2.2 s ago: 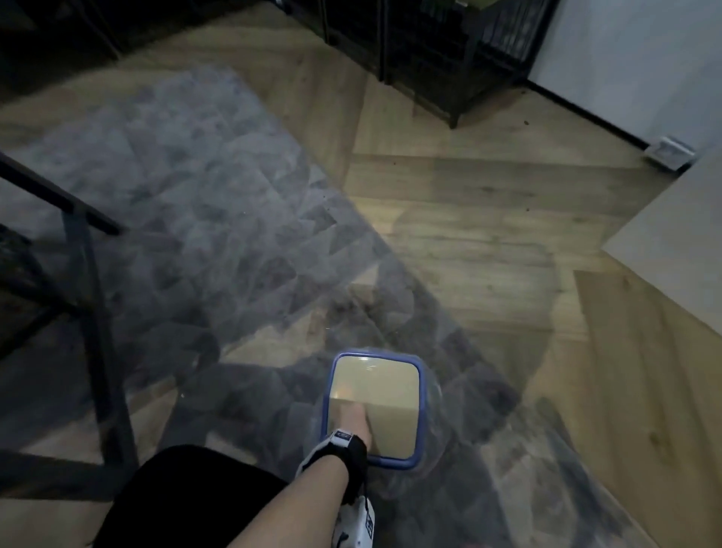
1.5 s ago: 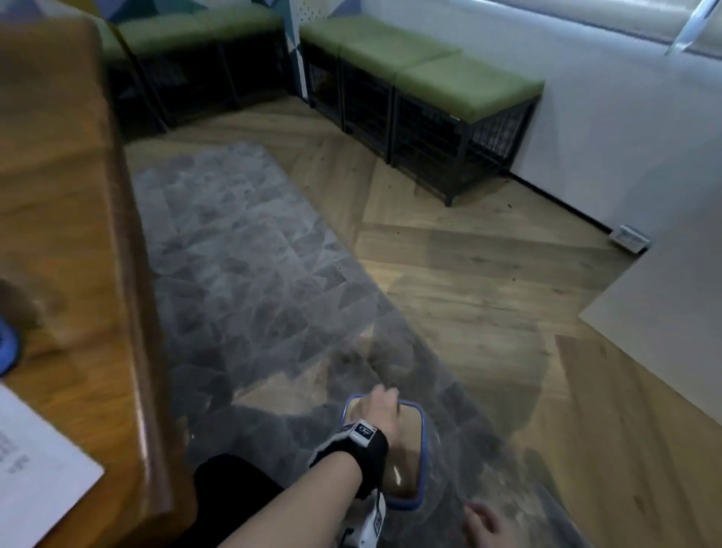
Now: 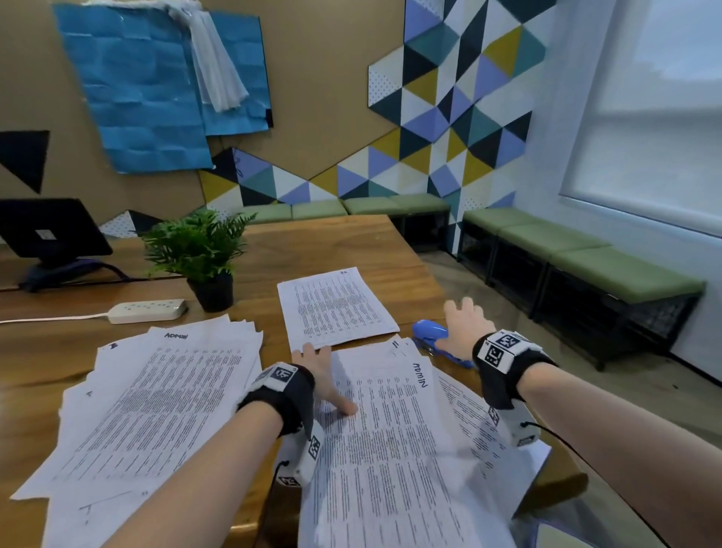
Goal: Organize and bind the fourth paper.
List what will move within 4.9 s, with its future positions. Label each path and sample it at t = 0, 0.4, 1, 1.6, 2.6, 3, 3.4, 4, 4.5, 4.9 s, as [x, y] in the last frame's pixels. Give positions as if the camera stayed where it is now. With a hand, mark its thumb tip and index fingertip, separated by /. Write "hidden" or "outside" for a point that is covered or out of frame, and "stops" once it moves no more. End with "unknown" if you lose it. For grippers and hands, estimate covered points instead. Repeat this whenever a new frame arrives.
blue stapler: [435, 339] [435, 339] [435, 339] [435, 339] [435, 339] [435, 339] [435, 339] [435, 339] [435, 339] [408, 342]
stack of printed sheets marked ADMIN along the side: [395, 446] [388, 449] [362, 321] [370, 283] [351, 294] [349, 294] [354, 291] [391, 418] [389, 440] [395, 441]
left hand: [356, 408]/[323, 349] [344, 399]/[330, 360] [309, 252]/[290, 239] [311, 296]/[297, 282] [303, 304]/[290, 282] [306, 306]/[297, 295] [311, 309]/[307, 292] [316, 344]/[326, 330] [319, 365]/[333, 362] [322, 367]/[333, 370]
right hand: [440, 339]/[451, 317] [419, 379]/[437, 377] [422, 306]/[408, 284] [411, 279]/[406, 251] [399, 237]/[399, 241] [405, 245]/[407, 244] [402, 275]/[398, 265] [429, 373]/[415, 372] [421, 366]/[412, 369] [426, 325]/[442, 314]

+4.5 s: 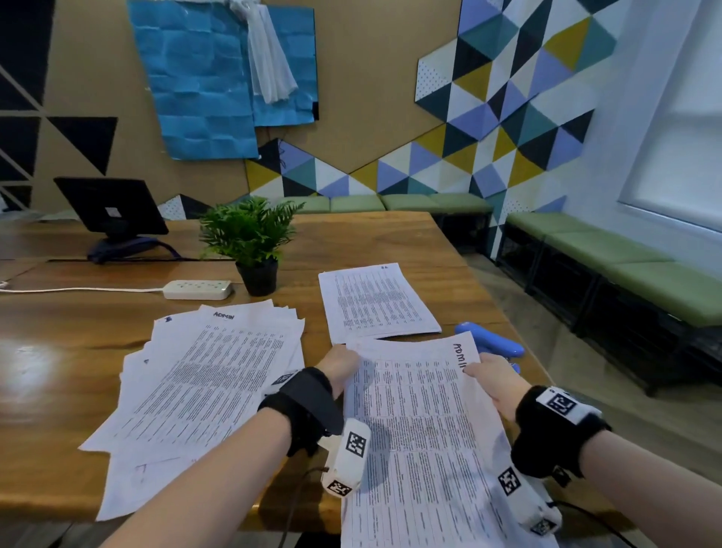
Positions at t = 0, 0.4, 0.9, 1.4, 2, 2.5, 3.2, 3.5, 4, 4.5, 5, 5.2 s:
blue stapler: [490, 342] [481, 344] [467, 286] [372, 302] [363, 303] [361, 303] [357, 296] [355, 299] [485, 334] [489, 369] stops
stack of printed sheets marked ADMIN along the side: [423, 441] [428, 440] [428, 435] [429, 438] [425, 435] [425, 432] [424, 434] [423, 431] [391, 397] [376, 339] [374, 293] [370, 295]
left hand: [360, 357]/[373, 356] [362, 360]/[372, 364] [353, 359]/[362, 354] [361, 352]/[354, 349] [367, 342]/[355, 336] [371, 341]/[357, 334] [383, 334]/[370, 345] [380, 346]/[363, 341] [347, 349]/[359, 342] [323, 310]/[321, 301] [328, 323]/[335, 319] [335, 323]/[336, 315]
right hand: [465, 369]/[455, 371] [472, 327]/[489, 318] [468, 275]/[474, 287] [374, 294]/[384, 300] [344, 287]/[360, 305] [350, 278]/[359, 306] [353, 277]/[364, 303] [348, 280]/[359, 306] [466, 318]/[490, 321] [438, 307]/[428, 331] [433, 314]/[420, 307] [429, 306]/[421, 300]

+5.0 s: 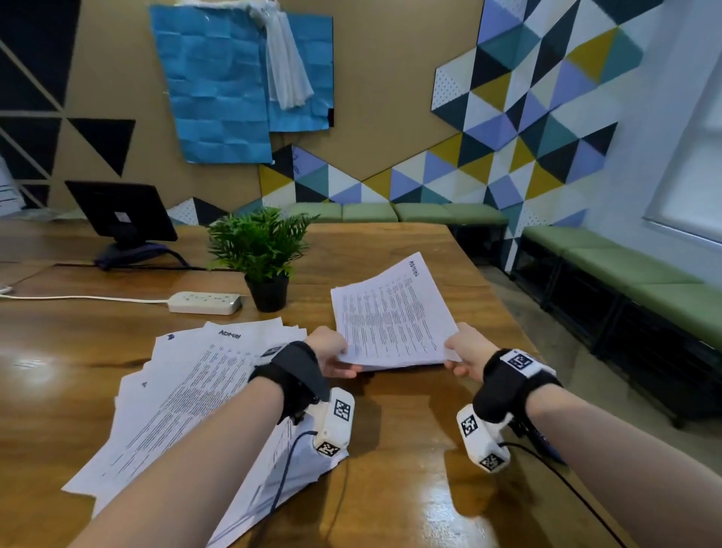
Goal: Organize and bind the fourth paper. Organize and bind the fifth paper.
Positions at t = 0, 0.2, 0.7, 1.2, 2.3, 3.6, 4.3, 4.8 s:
blue stapler: [544, 444] [544, 444] [544, 444] [544, 444] [544, 444] [524, 374] [466, 442] [460, 439]
stack of printed sheets marked ADMIN along the side: [393, 319] [387, 319] [396, 342] stops
stack of printed sheets marked ADMIN at the top: [186, 401] [186, 401] [186, 401] [203, 440] [300, 321] [487, 528] [486, 536] [486, 536]
left hand: [340, 350]/[348, 345] [348, 349]/[349, 339] [277, 321]/[282, 320] [204, 395]/[156, 380] [270, 288]/[253, 266] [422, 431]/[417, 390] [428, 465]/[404, 417] [426, 464]/[399, 423]
right hand: [456, 343]/[442, 335] [451, 334]/[442, 326] [371, 364]/[369, 364] [275, 418]/[278, 412] [367, 321]/[366, 310] [509, 357]/[531, 349] [446, 431]/[462, 403] [443, 425]/[456, 398]

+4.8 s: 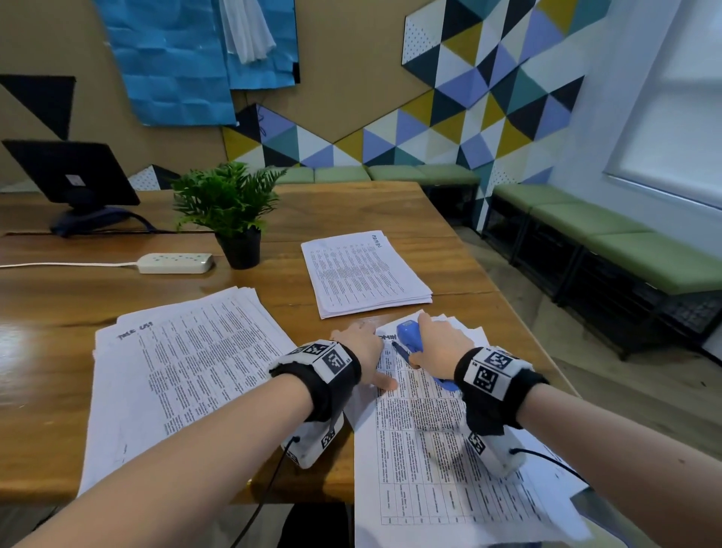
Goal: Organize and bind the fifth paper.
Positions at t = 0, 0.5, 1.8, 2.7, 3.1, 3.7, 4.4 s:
blue stapler: [422, 350] [421, 345] [414, 342] [421, 318] [426, 323] [480, 319] [484, 323]
left hand: [397, 386]/[373, 357] [399, 387]/[378, 353] [398, 385]/[379, 348] [399, 315]/[390, 315] [405, 332]/[405, 328] [366, 304]/[368, 306] outside
right hand: [412, 353]/[423, 330] [420, 349]/[423, 323] [407, 346]/[418, 321] [413, 325]/[419, 302] [419, 330]/[422, 302] [471, 323]/[474, 298] [675, 315]/[676, 313]

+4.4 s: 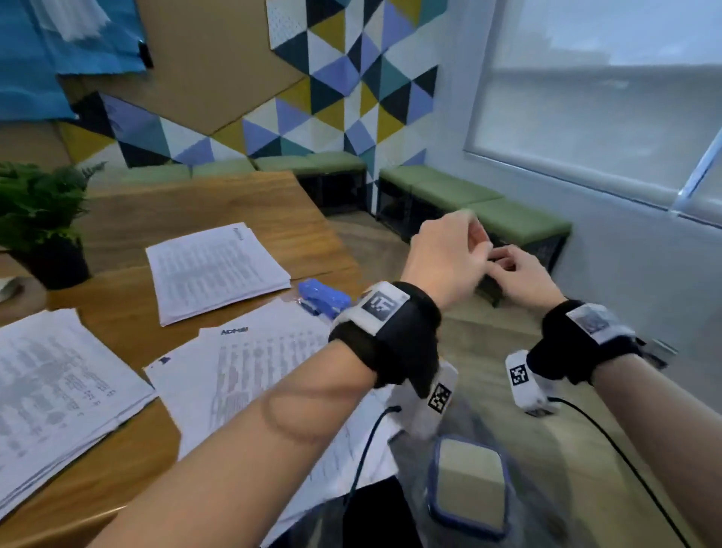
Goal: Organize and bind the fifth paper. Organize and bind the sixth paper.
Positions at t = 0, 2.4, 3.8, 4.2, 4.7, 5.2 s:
stack of printed sheets marked ADMIN at the top: [271, 390] [271, 390] [209, 344] [180, 267] [174, 192] [158, 224]
left hand: [487, 242]/[485, 246] [494, 248]/[485, 255] [167, 297]/[162, 278] [118, 193]/[55, 164] [127, 191]/[125, 150] [107, 210]/[68, 175]
right hand: [472, 263]/[478, 261] [459, 291]/[454, 288] [286, 253]/[301, 243] [273, 261]/[264, 245] [245, 217]/[240, 199] [252, 201]/[269, 187]

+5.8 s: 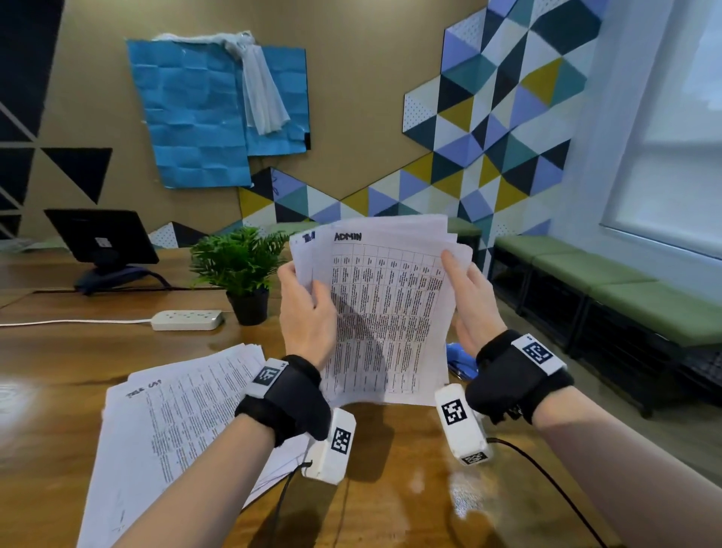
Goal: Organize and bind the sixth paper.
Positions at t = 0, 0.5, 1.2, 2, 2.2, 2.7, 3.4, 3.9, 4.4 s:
stack of printed sheets marked ADMIN at the top: [380, 311] [378, 318] [379, 327] [378, 315] [380, 318] [375, 320] [374, 321] [409, 420] [422, 455]
left hand: [317, 278]/[307, 265] [328, 283]/[305, 270] [321, 276]/[322, 254] [323, 293]/[313, 282] [326, 294]/[323, 291] [316, 306]/[316, 303] [310, 242]/[320, 246] [336, 323]/[340, 319] [348, 382]/[346, 379]
right hand: [443, 256]/[438, 259] [427, 278]/[438, 260] [446, 230]/[454, 244] [438, 256]/[457, 215] [442, 258]/[425, 226] [435, 262]/[449, 231] [423, 306]/[412, 291] [456, 366]/[437, 360] [455, 409]/[445, 403]

